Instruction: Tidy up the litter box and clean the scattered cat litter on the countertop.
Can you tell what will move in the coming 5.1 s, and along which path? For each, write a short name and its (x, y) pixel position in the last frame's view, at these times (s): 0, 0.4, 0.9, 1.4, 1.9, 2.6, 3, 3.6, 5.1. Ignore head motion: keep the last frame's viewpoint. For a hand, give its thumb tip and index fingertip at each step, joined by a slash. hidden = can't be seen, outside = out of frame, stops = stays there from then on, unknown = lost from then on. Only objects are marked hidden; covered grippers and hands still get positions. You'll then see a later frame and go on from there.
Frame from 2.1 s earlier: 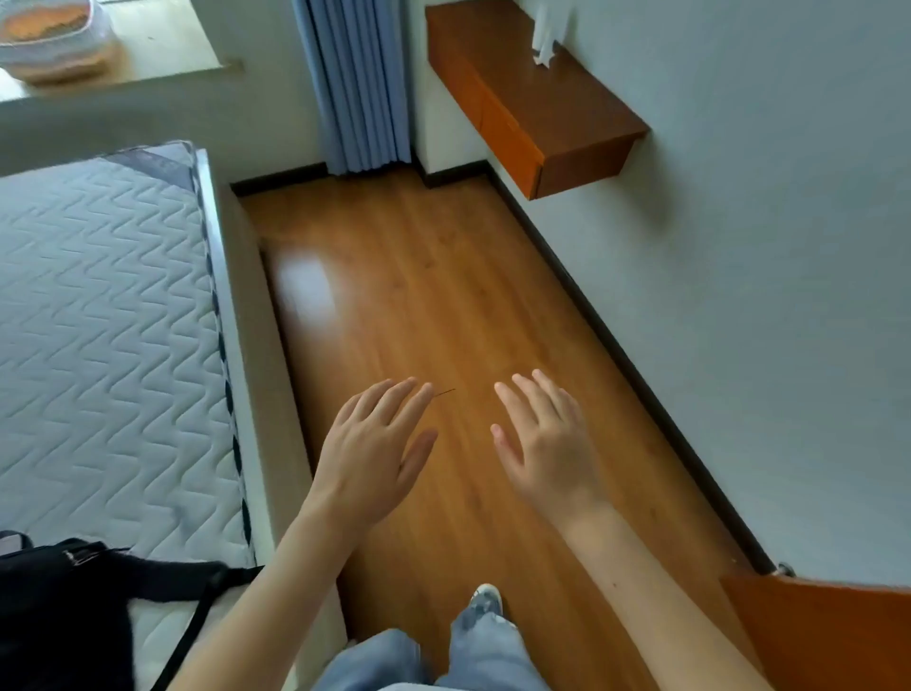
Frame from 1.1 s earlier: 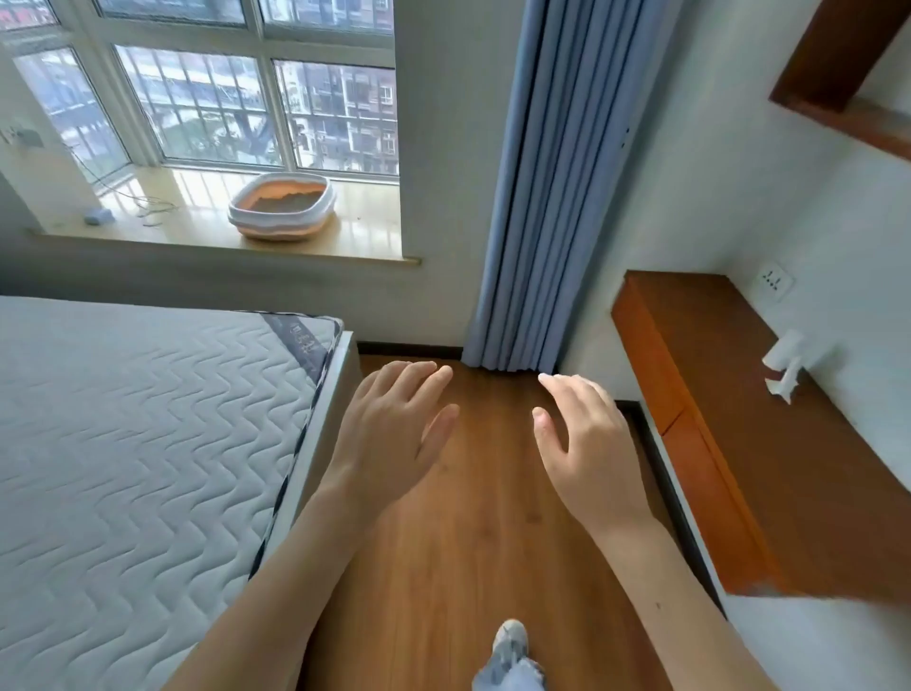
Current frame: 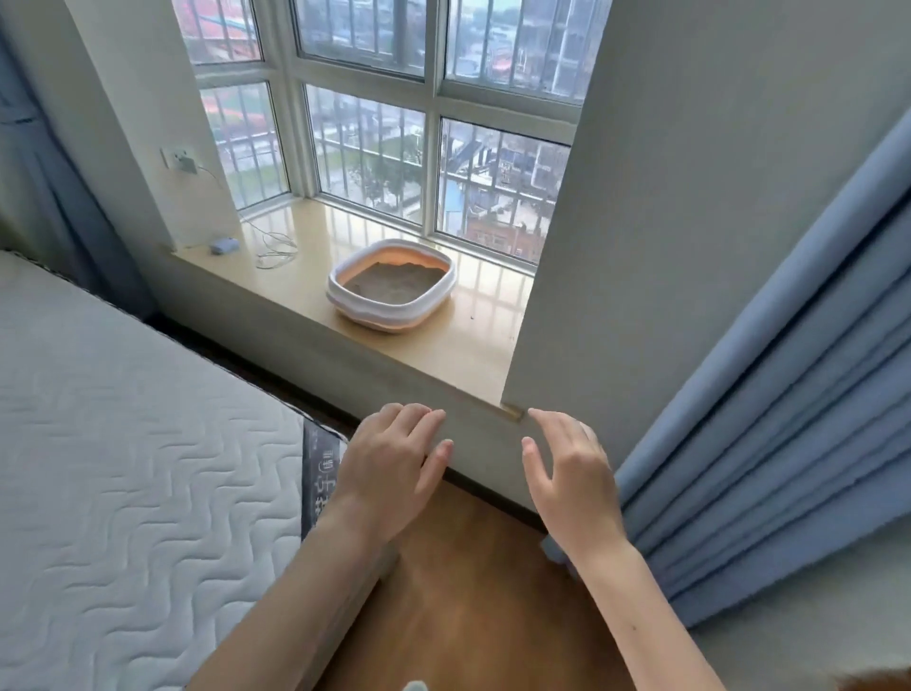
white and orange litter box: (391, 284) (391, 284) (391, 284) (391, 284) (391, 284) (392, 283) (395, 290) (408, 274) (452, 263)
left hand: (444, 437)/(439, 418) (444, 315)/(437, 311) (425, 239)/(419, 244) (386, 221)/(384, 226) (361, 234)/(363, 234) (330, 284)/(351, 282) (332, 292)/(333, 294) (355, 275)/(355, 277) (478, 281)/(473, 282)
right hand: (530, 444)/(532, 418) (488, 319)/(489, 305) (455, 241)/(451, 229) (418, 229)/(415, 222) (380, 228)/(386, 222) (343, 281)/(360, 286) (347, 298)/(355, 304) (365, 268)/(375, 290) (486, 263)/(493, 278)

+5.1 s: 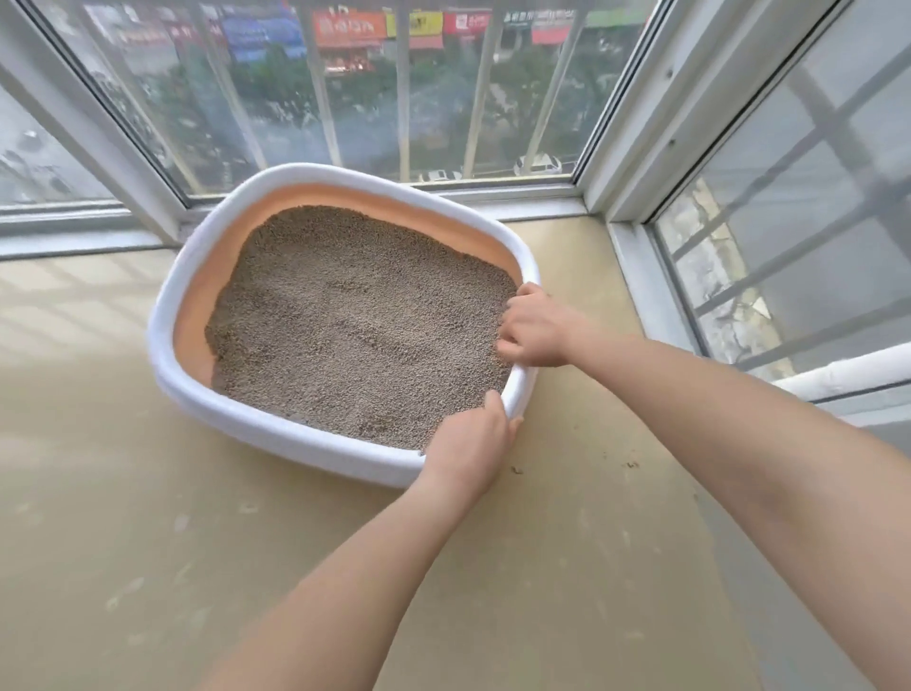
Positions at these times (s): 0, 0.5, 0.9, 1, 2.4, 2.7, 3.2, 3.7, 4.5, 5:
white and orange litter box: (346, 322) (381, 310) (388, 307) (387, 306) (537, 294) (538, 299) (532, 320) stops
small bunch of cat litter granules: (515, 470) (515, 470) (515, 470) (515, 470) (515, 470) (515, 470) (515, 470) hidden hidden (578, 558)
left hand: (518, 409)/(492, 403) (501, 426)/(484, 358) (301, 434)/(275, 400) (304, 431)/(271, 402) (522, 405)/(470, 391) (515, 407)/(485, 382) (507, 491)/(500, 457) (527, 472)/(517, 473) (610, 534)/(579, 494) (514, 482)/(503, 455)
right hand: (497, 333)/(518, 343) (472, 332)/(465, 341) (370, 461)/(392, 417) (373, 463)/(403, 421) (558, 411)/(589, 379) (558, 408)/(590, 370) (617, 512)/(580, 476) (620, 521)/(582, 478) (597, 519)/(558, 489) (580, 508)/(547, 481)

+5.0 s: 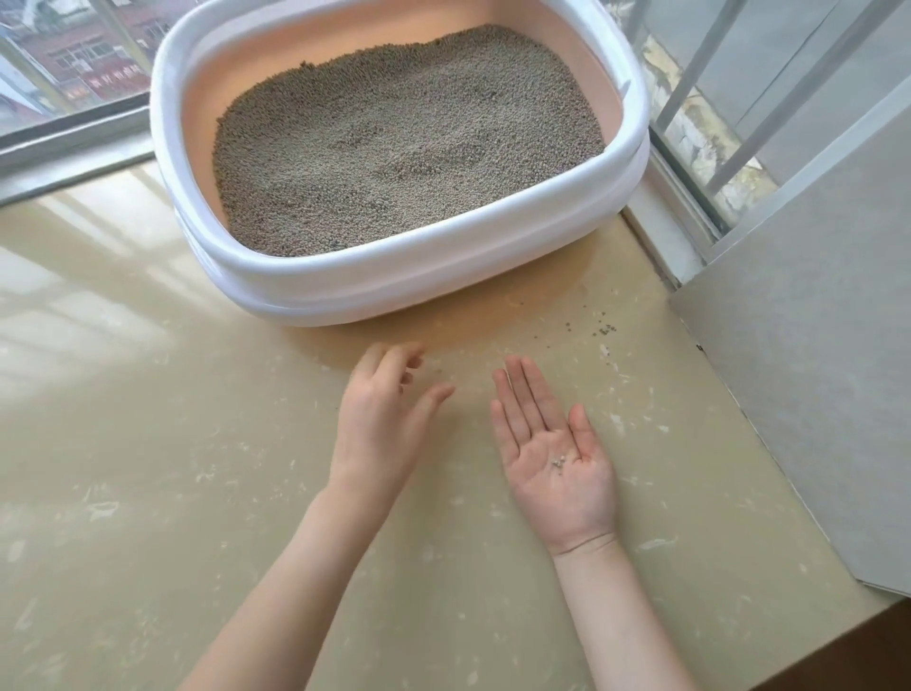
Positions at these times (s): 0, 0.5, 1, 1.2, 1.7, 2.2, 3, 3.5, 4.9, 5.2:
left hand: (446, 385)/(423, 354) (437, 367)/(423, 373) (447, 358)/(433, 378) (565, 429)/(546, 429) (444, 365)/(440, 349) (489, 366)/(486, 372) (560, 422)/(557, 424) (526, 296)/(520, 296) (529, 357)/(525, 353) (523, 354)/(520, 354)

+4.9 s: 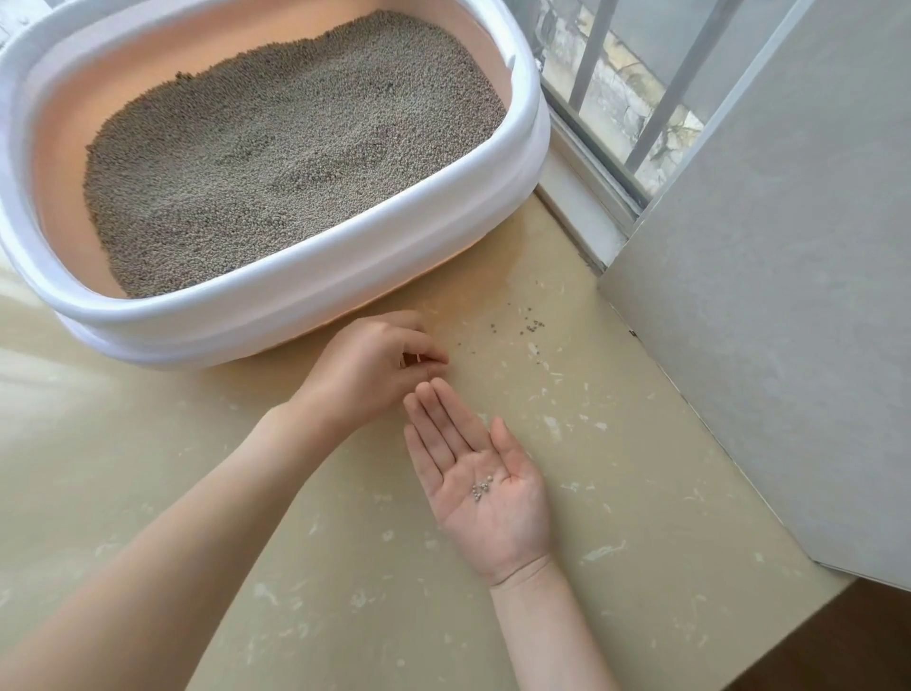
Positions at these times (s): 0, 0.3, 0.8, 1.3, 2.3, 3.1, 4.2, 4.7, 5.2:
small bunch of cat litter granules: (481, 487) (481, 489) (480, 489) (479, 491) (479, 489) (617, 436) (608, 433) stops
left hand: (448, 368)/(446, 364) (443, 366)/(440, 366) (468, 332)/(456, 336) (479, 339)/(461, 347) (437, 331)/(436, 345) (502, 335)/(501, 332) (538, 321)/(526, 322) (531, 306)/(516, 321) (600, 392)/(601, 397)
right hand: (474, 416)/(418, 398) (475, 413)/(419, 395) (473, 415)/(419, 396) (474, 415)/(419, 392) (470, 411)/(421, 389) (608, 383)/(564, 349) (615, 373)/(559, 339) (613, 374)/(558, 341) (608, 379)/(553, 345)

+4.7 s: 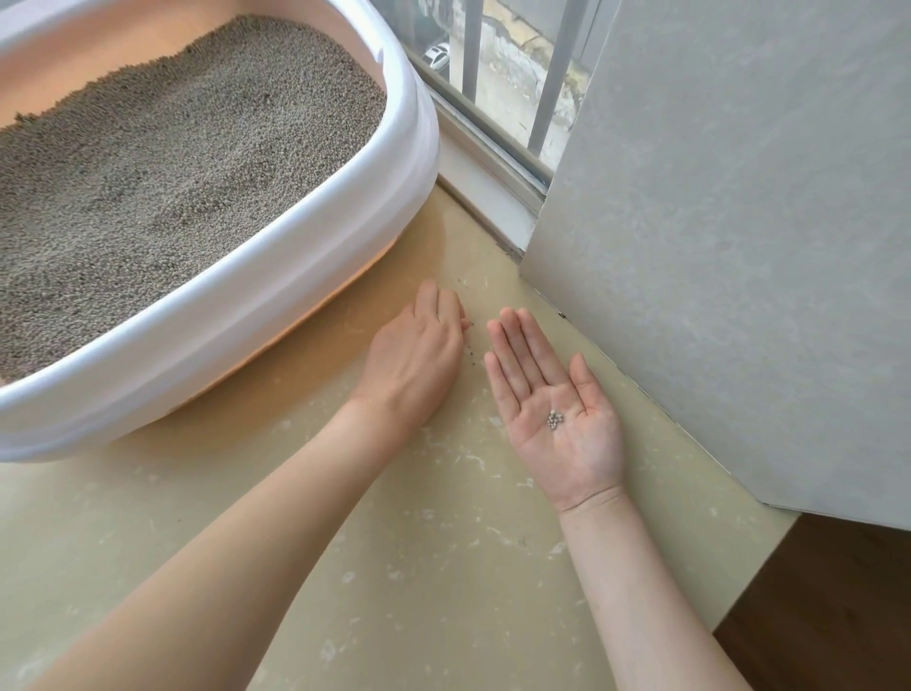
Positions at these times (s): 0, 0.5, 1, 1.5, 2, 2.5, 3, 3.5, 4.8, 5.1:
left hand: (455, 308)/(444, 325) (534, 385)/(537, 389) (488, 361)/(456, 288) (464, 341)/(448, 297) (455, 317)/(449, 328) (524, 359)/(524, 383) (437, 340)/(437, 320) (448, 317)/(439, 329) (503, 371)/(499, 376) (417, 350)/(410, 342)
right hand: (550, 360)/(490, 337) (545, 366)/(487, 342) (544, 361)/(487, 337) (545, 361)/(487, 339) (543, 361)/(486, 339) (551, 365)/(496, 336) (537, 361)/(485, 338) stops

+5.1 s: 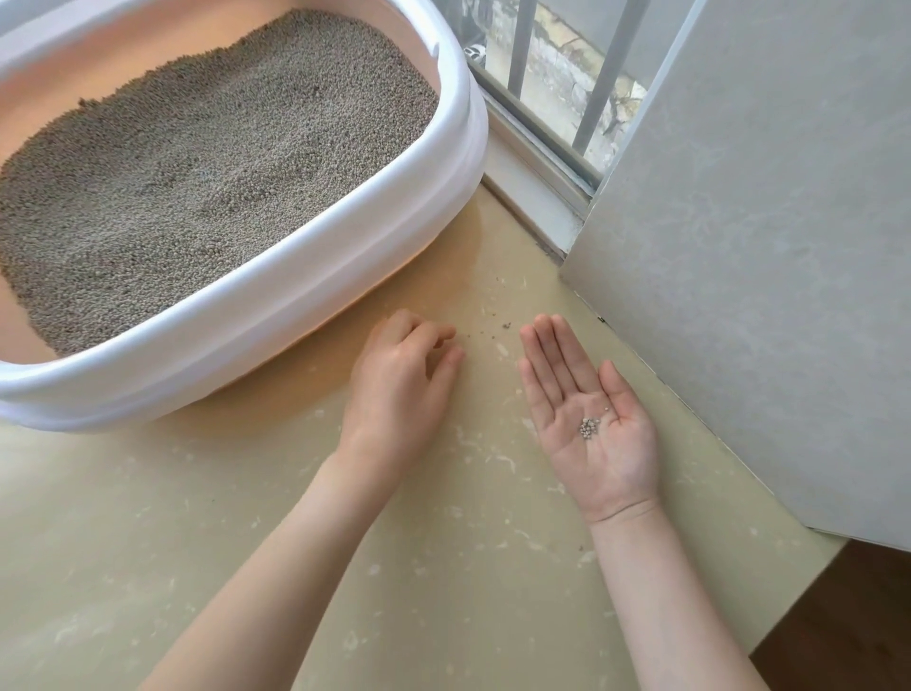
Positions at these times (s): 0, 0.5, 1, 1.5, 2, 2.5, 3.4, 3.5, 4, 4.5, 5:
small bunch of cat litter granules: (588, 427) (586, 427) (586, 428) (608, 446) (681, 516) (658, 490) (619, 445) stops
left hand: (453, 347)/(446, 339) (478, 323)/(467, 327) (488, 326)/(476, 332) (539, 503)/(533, 517) (585, 530)/(567, 542) (588, 515)/(588, 497) (511, 320)/(504, 306) (507, 319)/(503, 318) (527, 303)/(527, 316) (557, 361)/(558, 369) (472, 338)/(477, 341)
right hand: (568, 365)/(519, 341) (573, 365)/(519, 340) (576, 363)/(520, 336) (602, 388)/(549, 362) (671, 448)/(616, 412) (633, 447)/(570, 411) (599, 377)/(548, 353) (598, 376)/(548, 352) (604, 373)/(553, 345) (605, 373)/(553, 347) (597, 375)/(546, 348)

